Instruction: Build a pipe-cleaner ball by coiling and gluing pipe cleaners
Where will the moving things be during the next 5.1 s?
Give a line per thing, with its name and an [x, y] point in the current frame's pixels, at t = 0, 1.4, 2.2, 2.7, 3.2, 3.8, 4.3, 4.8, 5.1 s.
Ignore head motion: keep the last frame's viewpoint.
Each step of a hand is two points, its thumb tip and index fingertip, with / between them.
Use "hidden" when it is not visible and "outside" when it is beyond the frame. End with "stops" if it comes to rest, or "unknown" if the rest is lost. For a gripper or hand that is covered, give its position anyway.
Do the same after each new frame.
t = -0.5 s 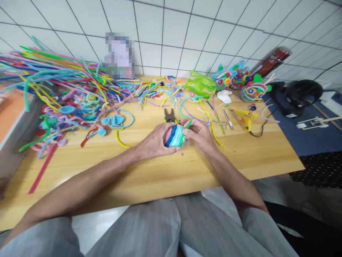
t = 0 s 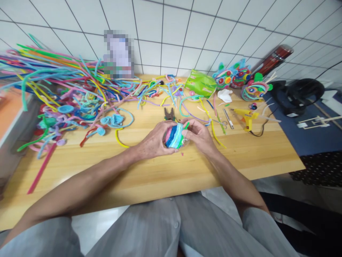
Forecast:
left hand: [177, 150]/[178, 126] [180, 145]/[176, 123] [180, 145]/[178, 122] [179, 143]/[177, 123] [178, 142]/[176, 124] [179, 147]/[179, 127] [179, 151]/[183, 127] [180, 146]/[181, 128] [181, 147]/[181, 130]
right hand: [181, 132]/[183, 129] [179, 133]/[182, 129] [178, 135]/[180, 122] [176, 136]/[179, 124] [251, 102]/[240, 117] [180, 139]/[183, 133] [183, 136]/[185, 132] [181, 136]/[185, 132] [181, 140]/[184, 134]

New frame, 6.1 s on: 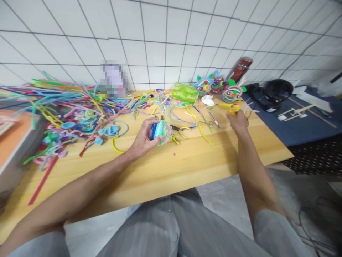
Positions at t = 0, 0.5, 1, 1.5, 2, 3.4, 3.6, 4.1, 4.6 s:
yellow hot glue gun: [231, 108] [188, 116] [183, 125] [182, 128] [181, 131] stops
right hand: [226, 113]/[229, 111] [183, 126]/[184, 123] [183, 135]/[183, 134] [182, 137]/[182, 135] [183, 139]/[183, 137] [184, 138]/[183, 137] [184, 139]/[184, 138] [184, 138]/[184, 137] [185, 139]/[186, 139]

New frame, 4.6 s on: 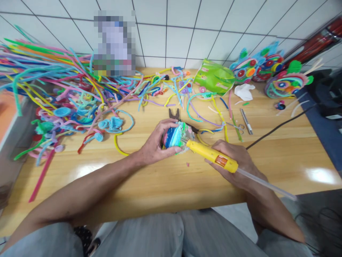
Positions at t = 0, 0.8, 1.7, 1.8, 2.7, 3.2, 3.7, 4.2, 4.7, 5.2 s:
yellow hot glue gun: [213, 156] [212, 158] [212, 158] [212, 158] [212, 158] [211, 159] [213, 155] [213, 152] [299, 111] [276, 120]
right hand: [208, 157]/[211, 157] [209, 158]/[210, 159] [208, 158]/[212, 161] [208, 158]/[212, 161] [207, 158]/[212, 160] [208, 159]/[211, 161] [207, 156]/[212, 158] [208, 155]/[214, 158] [279, 116]/[271, 120] [267, 124]/[268, 124]

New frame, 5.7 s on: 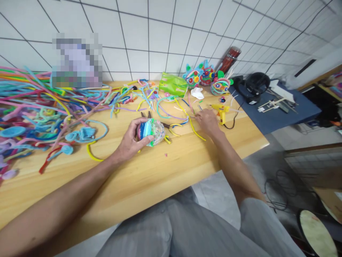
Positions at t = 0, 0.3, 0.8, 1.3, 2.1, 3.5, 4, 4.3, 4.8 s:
small metal scissors: [198, 112] [198, 109] [165, 132] [162, 136] [164, 135] stops
left hand: [153, 138]/[147, 121] [154, 138]/[148, 121] [154, 138]/[149, 121] [154, 138]/[149, 121] [156, 149]/[150, 120] [155, 137]/[150, 121] [155, 136]/[150, 121] [154, 133]/[150, 121] [155, 133]/[150, 120]
right hand: [196, 117]/[195, 117] [201, 112]/[199, 116] [167, 133]/[166, 132] [164, 135]/[159, 137] [164, 135]/[159, 136] [164, 130]/[159, 132] [163, 131]/[158, 134] stops

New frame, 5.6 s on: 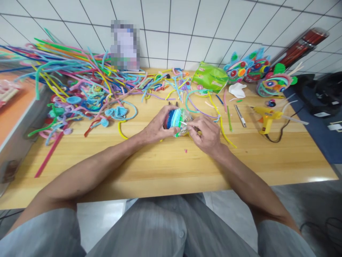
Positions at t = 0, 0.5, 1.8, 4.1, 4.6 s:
small metal scissors: [190, 126] [193, 128] [193, 127] [227, 121] [230, 125]
right hand: [190, 126]/[185, 127] [190, 126]/[185, 128] [192, 126]/[187, 128] [217, 133]/[215, 135] [255, 133]/[251, 137]

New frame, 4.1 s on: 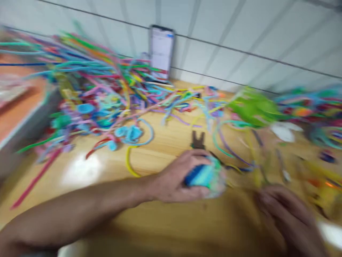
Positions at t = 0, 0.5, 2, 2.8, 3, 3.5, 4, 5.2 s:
multicolored pipe-cleaner ball: [206, 177] [199, 175] [207, 178] stops
small metal scissors: [266, 175] [269, 183] stops
short green pipe-cleaner piece: [284, 146] [284, 146] hidden [300, 141] [298, 157] [219, 182] [217, 178] [218, 181]
left hand: [207, 199]/[214, 167] [196, 179]/[202, 160] [205, 189]/[213, 165] [203, 186]/[212, 165] [204, 188]/[212, 165] [207, 193]/[214, 168] stops
right hand: [252, 195]/[247, 192] [319, 221]/[304, 217] [280, 142]/[275, 143] [301, 138]/[293, 137] [300, 149]/[295, 147] [219, 177]/[218, 176] [219, 174]/[220, 169] [213, 184]/[220, 178]

